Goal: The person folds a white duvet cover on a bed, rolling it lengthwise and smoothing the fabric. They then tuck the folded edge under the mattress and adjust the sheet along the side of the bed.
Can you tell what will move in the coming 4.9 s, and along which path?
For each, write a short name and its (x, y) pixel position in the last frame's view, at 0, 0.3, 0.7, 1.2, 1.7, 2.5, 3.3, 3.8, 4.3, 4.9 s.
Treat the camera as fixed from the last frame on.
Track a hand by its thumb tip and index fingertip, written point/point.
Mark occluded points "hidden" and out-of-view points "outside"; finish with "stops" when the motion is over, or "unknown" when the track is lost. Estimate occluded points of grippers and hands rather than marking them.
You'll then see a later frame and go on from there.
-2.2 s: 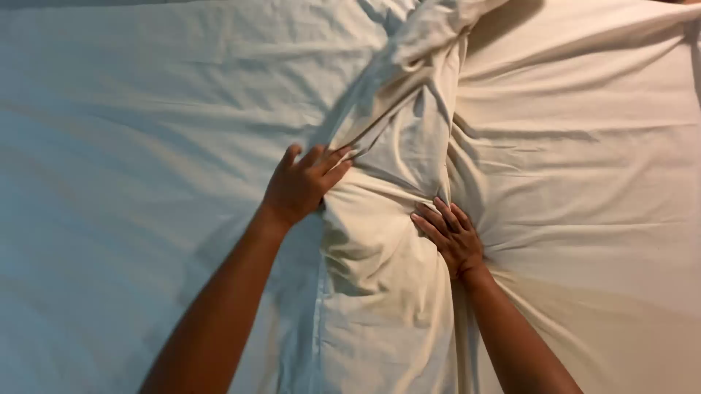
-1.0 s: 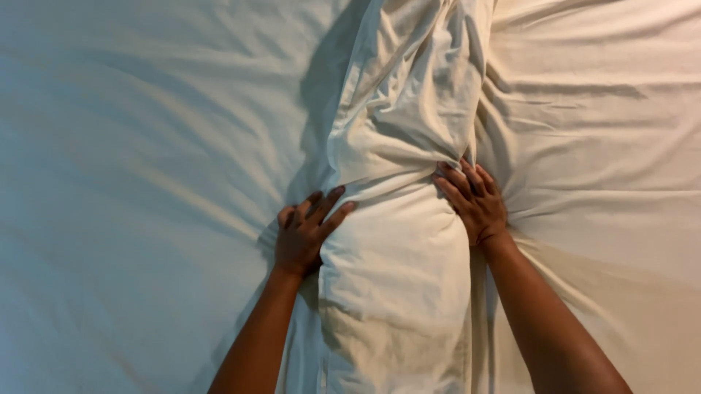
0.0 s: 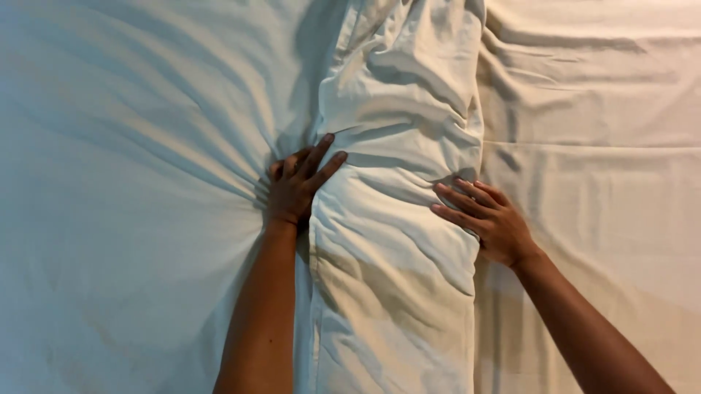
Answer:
white duvet: (386, 195) (389, 200) (390, 197) (387, 191) (382, 175) (393, 201) (385, 175) (400, 130) (400, 106) (396, 100)
left hand: (320, 167)/(343, 150) (323, 169)/(346, 153) (326, 171)/(345, 153) (326, 175)/(342, 157) (300, 158)/(337, 126) (317, 234)/(324, 200) (327, 191)/(343, 167) (349, 136)/(364, 114) (349, 142)/(368, 124) (357, 143)/(371, 121)
right hand: (468, 225)/(435, 204) (453, 222)/(444, 188) (452, 216)/(444, 185) (448, 217)/(439, 186) (455, 166)/(442, 133) (478, 215)/(476, 166) (475, 228)/(446, 184) (463, 108)/(447, 84) (452, 84)/(439, 51) (453, 90)/(438, 67)

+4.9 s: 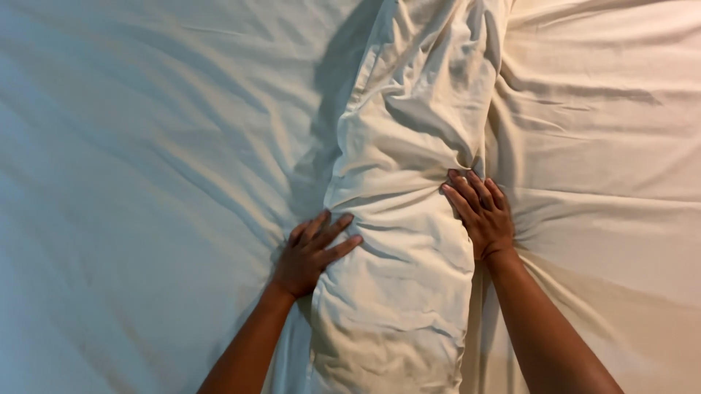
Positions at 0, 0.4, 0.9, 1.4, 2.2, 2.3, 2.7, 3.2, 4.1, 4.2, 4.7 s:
white duvet: (394, 213) (395, 211) (397, 225) (398, 233) (398, 260) (397, 259) (391, 268) (388, 281) (401, 302) stops
left hand: (341, 253)/(359, 236) (350, 192)/(375, 185) (345, 266)/(364, 258) (341, 249)/(358, 241) (339, 249)/(362, 241) (340, 248)/(363, 241) (340, 239)/(362, 235) (341, 230)/(361, 226) (344, 297)/(363, 291) (347, 297)/(365, 289) (344, 290)/(362, 282)
right hand: (461, 209)/(448, 184) (461, 209)/(449, 187) (462, 211)/(451, 195) (467, 223)/(454, 201) (459, 322)/(426, 292) (462, 319)/(428, 292) (432, 370)/(407, 336) (431, 336)/(413, 319) (444, 338)/(432, 325) (445, 336)/(433, 324) (448, 325)/(434, 311)

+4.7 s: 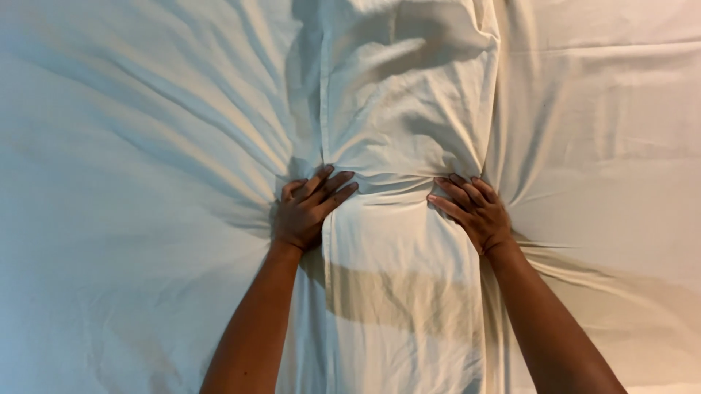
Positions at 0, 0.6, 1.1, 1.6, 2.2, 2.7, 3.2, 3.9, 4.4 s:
white duvet: (394, 195) (391, 179) (397, 151) (384, 132) (394, 136) (402, 142) (398, 149) (388, 155) (382, 154)
left hand: (336, 199)/(353, 186) (334, 186)/(349, 169) (330, 128)/(348, 111) (321, 106)/(338, 86) (333, 102)/(347, 80) (340, 120)/(365, 97) (332, 147)/(360, 132) (330, 205)/(364, 189) (340, 225)/(363, 210)
right hand: (446, 205)/(431, 194) (444, 176)/(428, 166) (452, 131)/(433, 108) (478, 172)/(425, 142) (464, 175)/(438, 158) (464, 165)/(442, 149) (463, 155)/(439, 135) (487, 222)/(434, 189) (457, 219)/(421, 209)

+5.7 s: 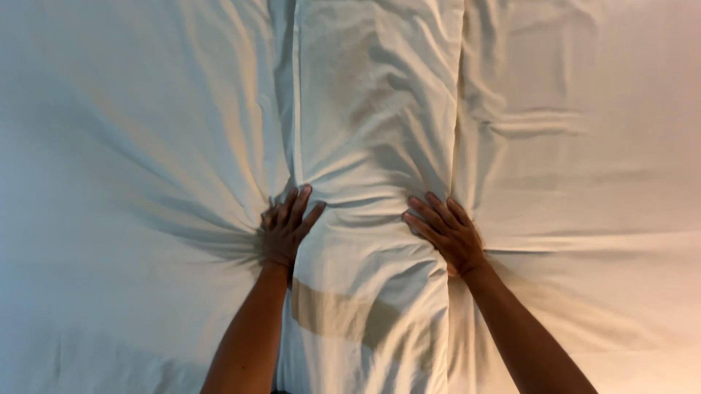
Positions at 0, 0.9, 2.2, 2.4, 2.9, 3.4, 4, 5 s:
white duvet: (367, 197) (354, 203) (354, 214) (355, 211) (363, 208) (373, 203) (372, 182) (374, 185)
left hand: (306, 214)/(321, 200) (283, 174)/(311, 162) (292, 243)/(318, 234) (284, 250)/(320, 234) (299, 260)/(327, 247) (341, 250)/(345, 223) (370, 226)/(363, 198) (375, 213)/(368, 185)
right hand: (420, 229)/(406, 212) (415, 190)/(400, 174) (422, 248)/(395, 224) (440, 259)/(399, 227) (446, 272)/(407, 250) (428, 243)/(423, 217) (399, 218)/(419, 182) (404, 201)/(423, 162)

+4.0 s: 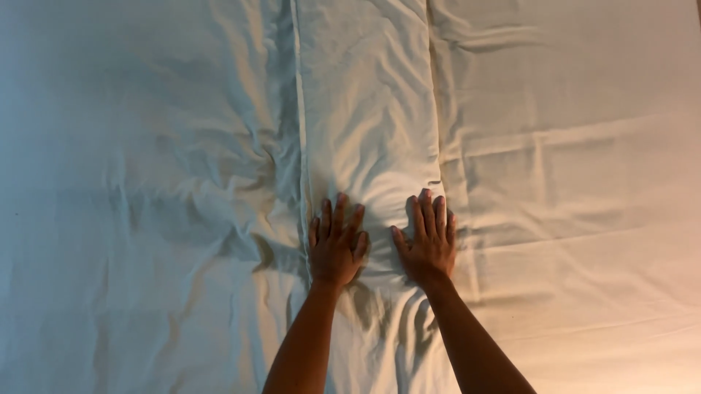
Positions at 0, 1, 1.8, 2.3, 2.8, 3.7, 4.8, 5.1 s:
white duvet: (370, 192) (372, 194) (395, 206) (404, 212) (413, 226) (407, 245) (387, 226) (375, 224)
left hand: (364, 236)/(360, 207) (371, 222)/(365, 195) (433, 262)/(448, 241) (473, 264)/(473, 255) (483, 299)/(486, 285) (483, 325)/(494, 312) (374, 284)/(393, 261) (338, 241)/(375, 227)
right hand: (394, 230)/(417, 196) (400, 213)/(422, 176) (463, 287)/(490, 269) (490, 316)/(493, 315) (489, 339)/(498, 334) (507, 374)/(519, 368) (415, 292)/(432, 267) (410, 289)/(428, 264)

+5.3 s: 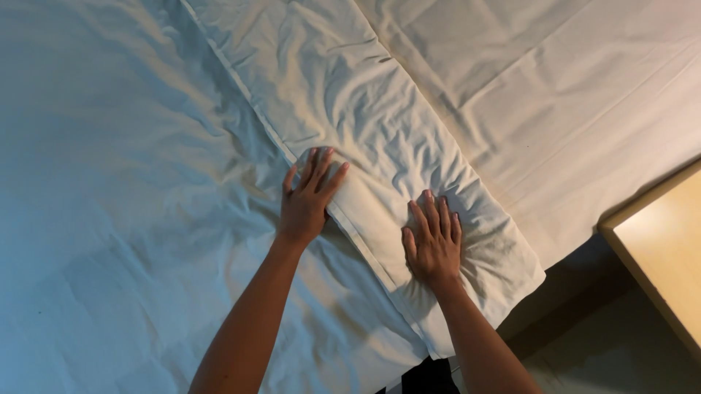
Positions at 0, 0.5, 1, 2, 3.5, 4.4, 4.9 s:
white duvet: (350, 181) (359, 173) (366, 170) (378, 203) outside stops
left hand: (316, 189)/(345, 165) (334, 206)/(356, 176) (373, 236)/(397, 216) (414, 306)/(441, 289) outside/(304, 385) outside outside
right hand: (407, 232)/(414, 202) (406, 219)/(414, 191) (378, 268)/(413, 221) (464, 349)/(479, 308) outside outside outside

